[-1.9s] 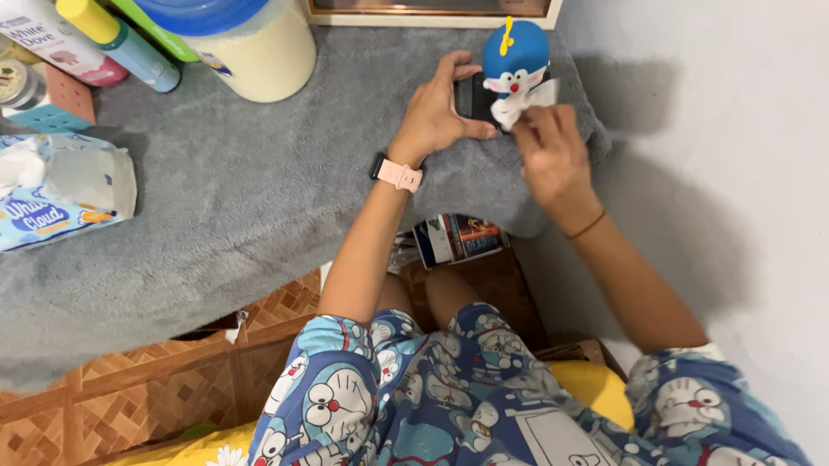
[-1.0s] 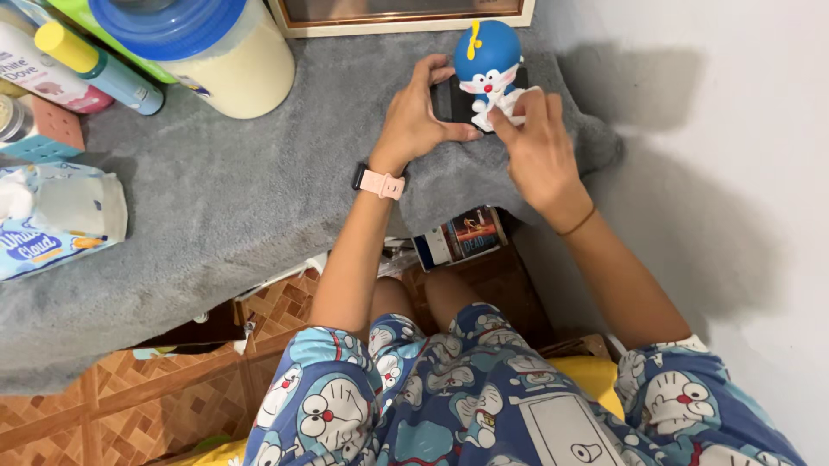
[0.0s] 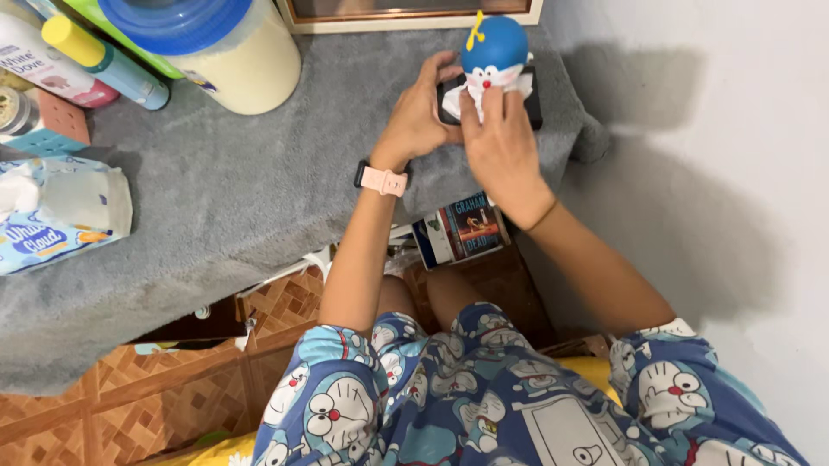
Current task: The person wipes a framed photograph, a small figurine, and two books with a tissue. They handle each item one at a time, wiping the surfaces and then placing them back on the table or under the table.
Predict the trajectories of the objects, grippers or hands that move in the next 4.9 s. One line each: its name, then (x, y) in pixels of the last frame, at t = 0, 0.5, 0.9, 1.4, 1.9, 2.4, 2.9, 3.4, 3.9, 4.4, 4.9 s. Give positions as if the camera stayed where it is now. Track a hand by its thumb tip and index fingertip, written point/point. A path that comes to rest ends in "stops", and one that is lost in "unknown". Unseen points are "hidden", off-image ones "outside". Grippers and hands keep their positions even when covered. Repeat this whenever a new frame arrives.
blue Doraemon figurine on black base: (492, 74) (492, 77) (493, 78) (494, 78) (496, 80) (495, 85) (503, 89) (494, 62) (498, 85) (490, 85) (483, 77)
crumpled white tissue: (477, 100) (496, 110) (510, 116) (529, 104) (506, 111) (629, 109) (583, 130) (593, 140) (564, 107) (529, 101) (523, 105)
left hand: (470, 139)/(450, 52) (467, 142)/(444, 53) (470, 142)/(446, 55) (470, 142)/(446, 54) (471, 144)/(449, 57) (472, 146)/(456, 53) (527, 120)/(448, 12) (510, 80)/outside (494, 127)/(468, 1) (489, 160)/(418, 53) (482, 150)/(414, 53)
right hand: (474, 125)/(469, 92) (504, 146)/(472, 115) (516, 150)/(497, 122) (528, 141)/(512, 106) (503, 150)/(495, 133) (608, 130)/(621, 133) (572, 143)/(577, 137) (584, 152)/(586, 146) (557, 123)/(565, 112) (513, 153)/(507, 130) (528, 157)/(507, 126)

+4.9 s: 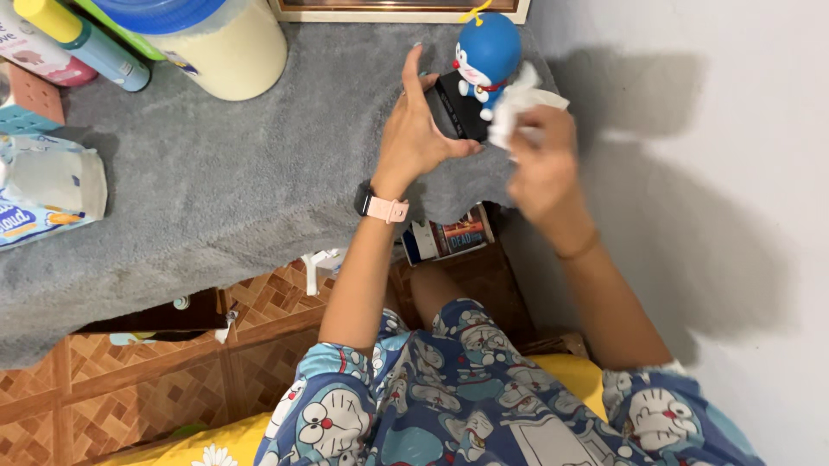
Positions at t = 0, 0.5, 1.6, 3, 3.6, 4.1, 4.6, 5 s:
crumpled white tissue: (521, 106) (500, 107) (507, 99) (505, 161) (506, 94) (515, 82) (456, 43) (457, 67)
left hand: (477, 150)/(414, 46) (474, 145)/(417, 47) (476, 146)/(426, 56) (497, 164)/(499, 150) (478, 131)/(432, 28) (480, 136)/(440, 38) (480, 141)/(437, 40) (481, 144)/(435, 41)
right hand: (523, 158)/(503, 126) (512, 137)/(484, 122) (505, 141)/(502, 112) (525, 163)/(524, 148) (508, 85)/(511, 70) (512, 94)/(511, 87) (494, 41)/(490, 32) (488, 53)/(473, 43)

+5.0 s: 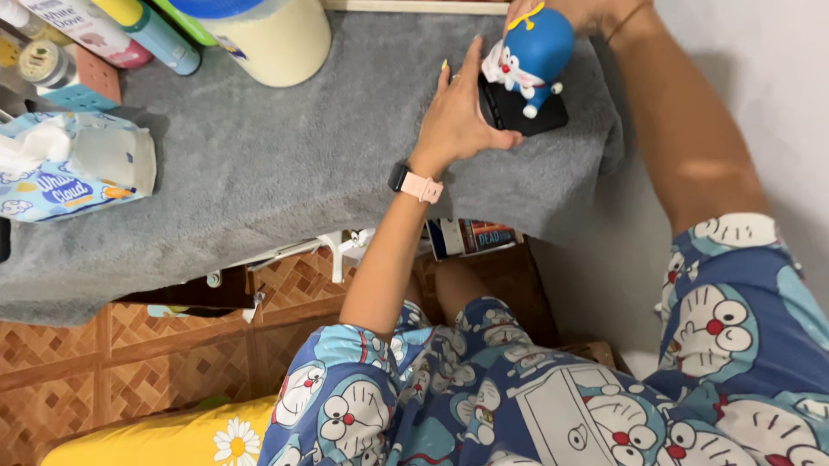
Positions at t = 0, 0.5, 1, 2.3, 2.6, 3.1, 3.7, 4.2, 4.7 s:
crumpled white tissue: (494, 61) (523, 70) (560, 81) (513, 127) (547, 109) (550, 105) (547, 108) (533, 107) (488, 83)
left hand: (518, 143)/(474, 35) (518, 138)/(475, 33) (519, 136)/(475, 32) (519, 136)/(473, 32) (518, 135)/(474, 32) (530, 147)/(480, 38) (519, 146)/(494, 46) (512, 143)/(474, 35) (496, 121)/(469, 38)
right hand: (527, 46)/(512, 35) (548, 51)/(544, 36) (569, 63)/(565, 59) (529, 129)/(521, 117) (566, 100)/(571, 82) (540, 111)/(557, 90) (532, 103)/(553, 89) (532, 144)/(523, 110) (484, 123)/(486, 112)

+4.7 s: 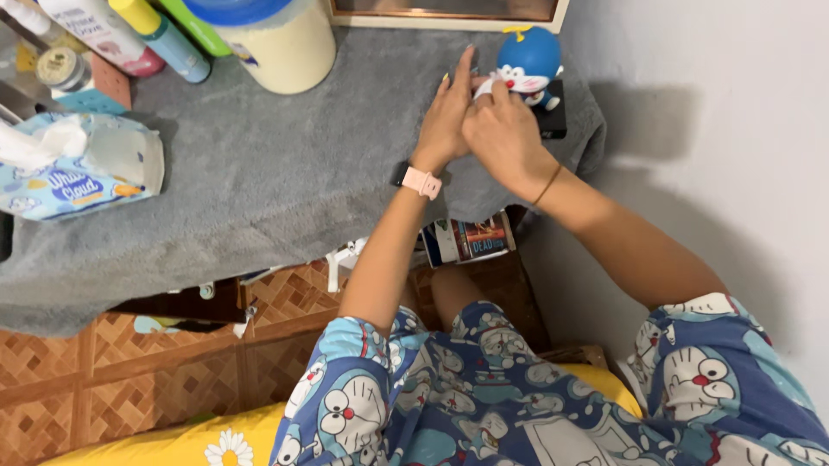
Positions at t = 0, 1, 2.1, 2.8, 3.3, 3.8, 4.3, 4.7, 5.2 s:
blue Doraemon figurine on black base: (530, 79) (589, 84) (408, 35) (380, 54) stops
crumpled white tissue: (486, 89) (592, 118) (444, 53) (469, 44) (612, 144) (583, 245) (552, 265) (536, 282) (541, 285)
Heather Graham paperback book: (484, 238) (484, 238) (484, 238) (484, 238) (484, 238) (484, 238) (484, 238) (484, 238) (500, 215)
left hand: (492, 127)/(467, 49) (558, 137)/(520, 27) (417, 80)/outside (436, 113)/(413, 87) (548, 82)/(505, 44) unknown
right hand: (481, 126)/(484, 116) (609, 98)/(613, 88) (454, 48)/(456, 43) (485, 65)/(473, 48) (611, 154)/(625, 141) (583, 249)/(591, 239) (556, 269)/(560, 257) (542, 286)/(541, 274) (546, 289)/(545, 277)

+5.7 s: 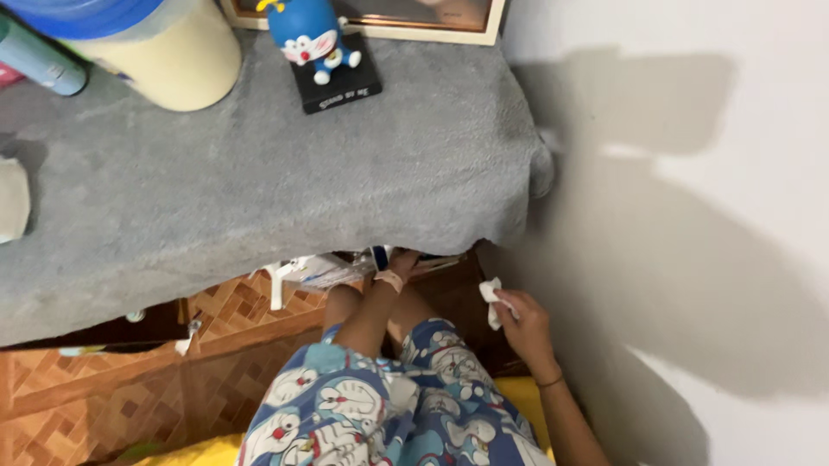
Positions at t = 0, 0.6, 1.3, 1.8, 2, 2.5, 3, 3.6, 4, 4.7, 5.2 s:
crumpled white tissue: (494, 299) (636, 274) (433, 217) (410, 236) (407, 230) (419, 219) (415, 132) (470, 194) (436, 278) (442, 218) (467, 271)
Heather Graham paperback book: (434, 260) (464, 439) hidden hidden hidden hidden hidden outside hidden hidden hidden
left hand: (423, 240)/(422, 236) (463, 339)/(469, 304) (440, 334)/(443, 269) (426, 329)/(427, 281) (414, 304)/(408, 262) (400, 292)/(393, 249) (398, 306)/(394, 258) (397, 285)/(391, 226) (431, 334)/(371, 215) (366, 323)/(395, 232) (407, 362)/(413, 234)
right hand: (498, 304)/(498, 291) (636, 287)/(647, 279) (463, 254)/(440, 229) (435, 262)/(418, 249) (426, 255)/(416, 238) (440, 247)/(422, 233) (432, 163)/(420, 141) (473, 187)/(452, 175) (385, 300)/(435, 267) (427, 265)/(436, 223) (448, 315)/(456, 268)

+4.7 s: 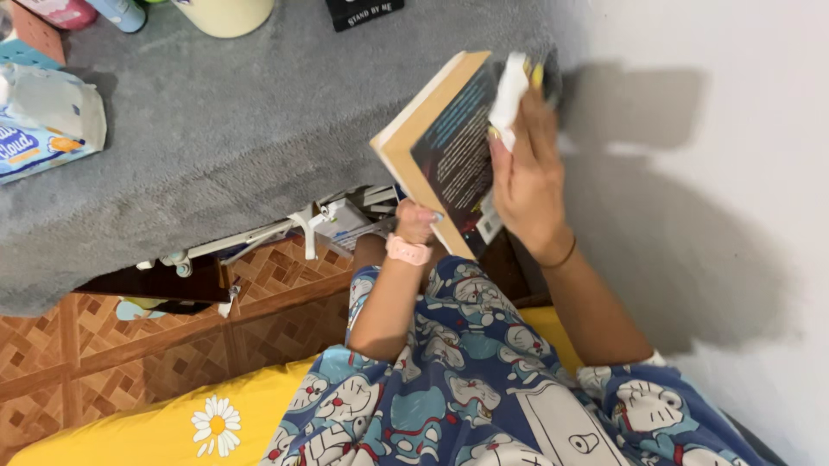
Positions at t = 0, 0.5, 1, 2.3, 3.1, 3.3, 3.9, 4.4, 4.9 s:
crumpled white tissue: (509, 96) (536, 133) (486, 151) (463, 185) (485, 213) (534, 186) (590, 120) hidden hidden
Heather Graham paperback book: (449, 149) (490, 158) (479, 177) (438, 137) (475, 130) (463, 130) (478, 135) (501, 221) (507, 212)
red Jesus principles book: (432, 188) (432, 188) (432, 188) (432, 188) (432, 188) (432, 188) (432, 188) (432, 188) (437, 172)
left hand: (435, 217)/(454, 143) (476, 242)/(478, 127) (466, 234)/(478, 141) (411, 146)/(445, 127) (412, 135)/(455, 114) (399, 131)/(462, 94) (387, 99)/(453, 93) (527, 217)/(477, 197) (454, 186)/(435, 195)
right hand: (495, 143)/(503, 102) (520, 174)/(524, 136) (527, 160)/(493, 149) (497, 200)/(476, 185) (493, 218)/(494, 222) (544, 191)/(546, 200) (605, 144)/(606, 124) (532, 225)/(512, 223) (513, 223)/(519, 213)

